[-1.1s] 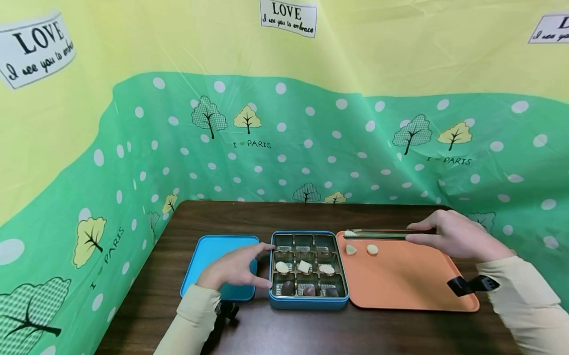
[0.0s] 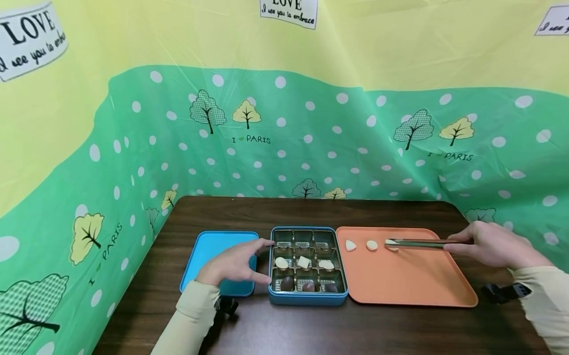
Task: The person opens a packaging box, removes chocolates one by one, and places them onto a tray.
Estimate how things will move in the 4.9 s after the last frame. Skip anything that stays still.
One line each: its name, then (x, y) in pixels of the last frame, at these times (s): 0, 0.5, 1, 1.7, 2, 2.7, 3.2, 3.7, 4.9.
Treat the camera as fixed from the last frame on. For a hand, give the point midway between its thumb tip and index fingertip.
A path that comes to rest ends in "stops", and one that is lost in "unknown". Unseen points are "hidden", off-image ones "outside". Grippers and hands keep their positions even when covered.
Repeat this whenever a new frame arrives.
metal tongs: (425, 244) (425, 243) (424, 238) (386, 228) (365, 232) (324, 244) (315, 249) (311, 251) (310, 252)
right hand: (456, 247) (457, 247) (456, 242) (412, 231) (392, 233) (348, 243) (339, 248) (329, 250) (328, 252)

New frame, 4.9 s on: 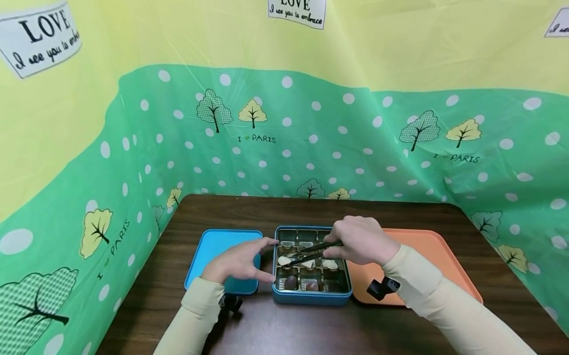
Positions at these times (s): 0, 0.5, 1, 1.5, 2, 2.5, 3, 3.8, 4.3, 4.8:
metal tongs: (315, 251) (315, 250) (318, 246) (329, 240) (351, 236) (385, 236) (395, 250) (397, 258) (397, 253) (389, 242)
oval white chocolate: (284, 260) (285, 257) (287, 252) (295, 245) (314, 239) (343, 235) (356, 250) (360, 261) stops
right hand: (333, 252) (336, 248) (342, 244) (354, 241) (379, 239) (412, 239) (422, 256) (422, 264) (425, 258) (417, 245)

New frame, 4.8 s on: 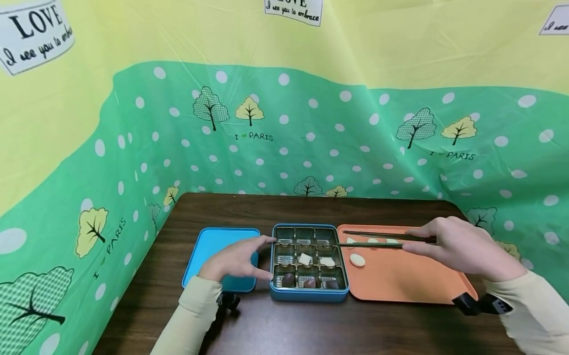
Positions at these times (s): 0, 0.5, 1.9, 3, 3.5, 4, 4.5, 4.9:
metal tongs: (386, 240) (357, 242) (329, 250) (332, 250) (332, 246) (337, 242) (354, 238) (376, 240)
square white chocolate: (305, 259) (305, 259) (305, 259) (304, 257) (304, 252) (306, 246) (319, 240) (338, 240)
right hand: (413, 243) (384, 242) (356, 257) (351, 253) (355, 248) (361, 244) (378, 241) (400, 243)

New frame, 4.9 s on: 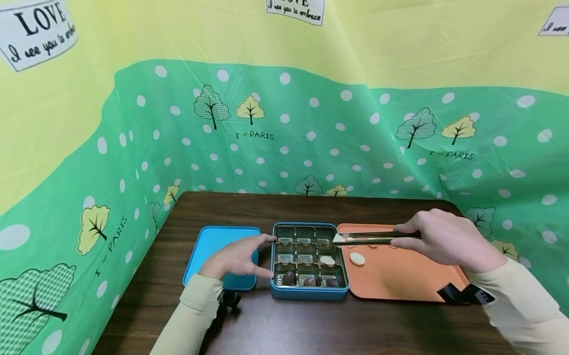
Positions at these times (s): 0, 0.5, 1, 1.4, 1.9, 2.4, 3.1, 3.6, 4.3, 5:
metal tongs: (376, 239) (405, 248) (414, 256) (413, 256) (414, 252) (408, 244) (371, 246) (358, 249) (354, 251) (354, 251)
square white chocolate: (339, 239) (367, 248) (378, 257) stops
right hand: (401, 242) (432, 252) (441, 261) (440, 261) (444, 257) (436, 249) (398, 249) (383, 253) (376, 260) (376, 261)

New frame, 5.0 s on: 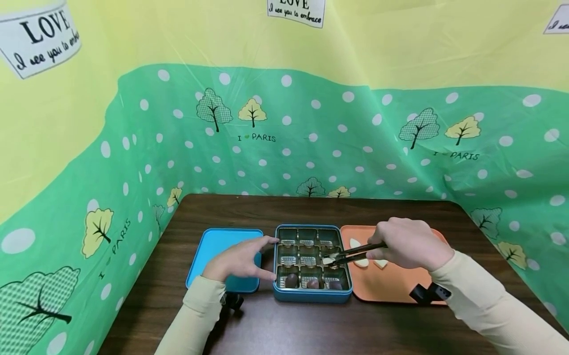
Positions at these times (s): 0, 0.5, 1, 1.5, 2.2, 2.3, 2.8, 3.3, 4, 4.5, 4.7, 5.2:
metal tongs: (357, 253) (358, 251) (359, 245) (372, 241) (401, 241) (409, 242) (432, 252) (439, 259) (438, 256) (435, 256) (433, 252) (424, 247)
elongated oval white chocolate: (329, 261) (328, 258) (329, 251) (336, 244) (363, 241) (369, 241) (392, 250) (404, 260) stops
right hand: (379, 263) (381, 259) (384, 251) (393, 244) (431, 246) (438, 246) (464, 255) (473, 262) (472, 259) (468, 258) (465, 257) (449, 254)

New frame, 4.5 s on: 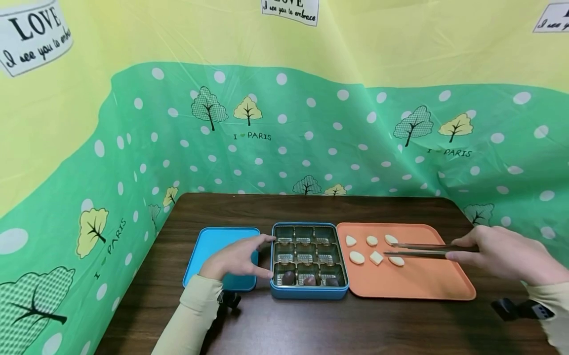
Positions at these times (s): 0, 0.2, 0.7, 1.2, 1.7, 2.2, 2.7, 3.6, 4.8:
metal tongs: (429, 251) (427, 248) (419, 243) (402, 238) (373, 240) (345, 247) (326, 257) (312, 260) (303, 263)
right hand: (462, 253) (458, 253) (442, 250) (431, 241) (402, 242) (370, 249) (353, 260) (333, 259) (328, 265)

